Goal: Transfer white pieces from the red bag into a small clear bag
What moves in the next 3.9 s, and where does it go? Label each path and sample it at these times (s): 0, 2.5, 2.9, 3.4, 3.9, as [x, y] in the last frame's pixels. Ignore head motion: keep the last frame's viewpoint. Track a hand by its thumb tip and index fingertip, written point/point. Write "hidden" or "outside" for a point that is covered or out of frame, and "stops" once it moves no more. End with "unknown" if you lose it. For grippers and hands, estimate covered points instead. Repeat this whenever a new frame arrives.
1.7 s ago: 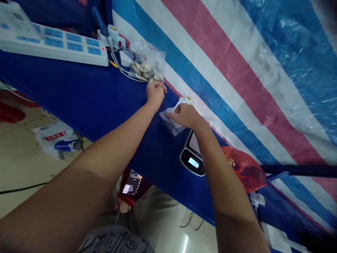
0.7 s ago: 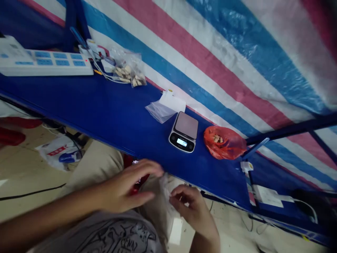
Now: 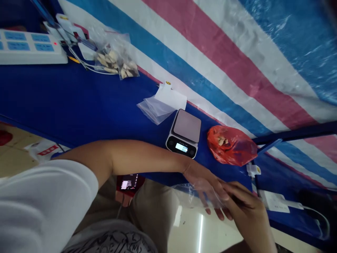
small clear plastic bag: [199, 195] [202, 188] [203, 184] stops
left hand: [226, 204]/[235, 213] [224, 187]/[226, 186] [226, 182]/[229, 181] [226, 181]/[229, 181] [225, 180]/[229, 178]
right hand: [221, 192]/[217, 188] [220, 137]/[225, 134] [216, 135]/[223, 131] [223, 133]/[227, 134] [228, 137]/[233, 135]

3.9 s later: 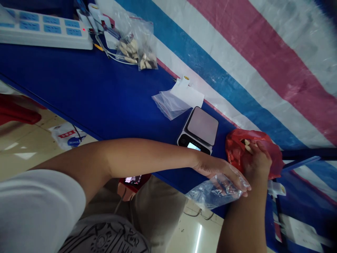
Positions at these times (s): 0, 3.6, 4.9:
small clear plastic bag: [216, 191] [221, 170] [218, 176]
handful of white pieces: [248, 146] [256, 174] [239, 141]
left hand: [249, 194]/[251, 192] [253, 172]/[262, 170] [249, 171]/[250, 171]
right hand: [249, 144]/[254, 142] [255, 161]/[252, 153] [239, 139]/[241, 134]

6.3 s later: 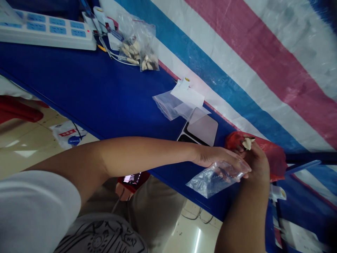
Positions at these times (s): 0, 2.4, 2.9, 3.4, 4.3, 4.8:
handful of white pieces: [247, 143] [240, 141] stops

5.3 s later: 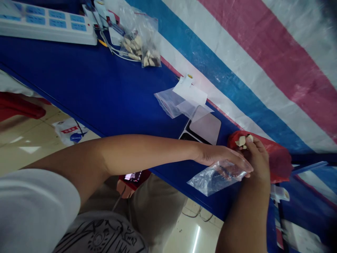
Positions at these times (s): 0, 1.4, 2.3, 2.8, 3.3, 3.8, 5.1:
handful of white pieces: [244, 142] [250, 143] [251, 144] [255, 145] [254, 144] [243, 148] [239, 148]
left hand: [252, 172]/[252, 172] [253, 174]/[253, 171] [253, 172]/[252, 170] [252, 172]/[252, 170] [253, 170]/[250, 167] stops
right hand: [246, 138]/[246, 140] [249, 141]/[252, 140] [249, 141]/[249, 139] [252, 142]/[252, 144] [253, 144]/[251, 144] [241, 149]/[246, 145] [243, 149]/[241, 144]

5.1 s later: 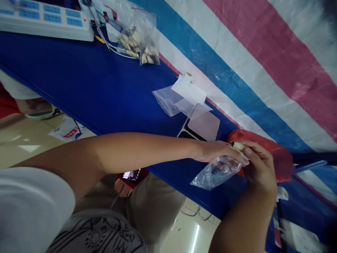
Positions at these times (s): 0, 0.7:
handful of white pieces: [238, 147] [230, 158]

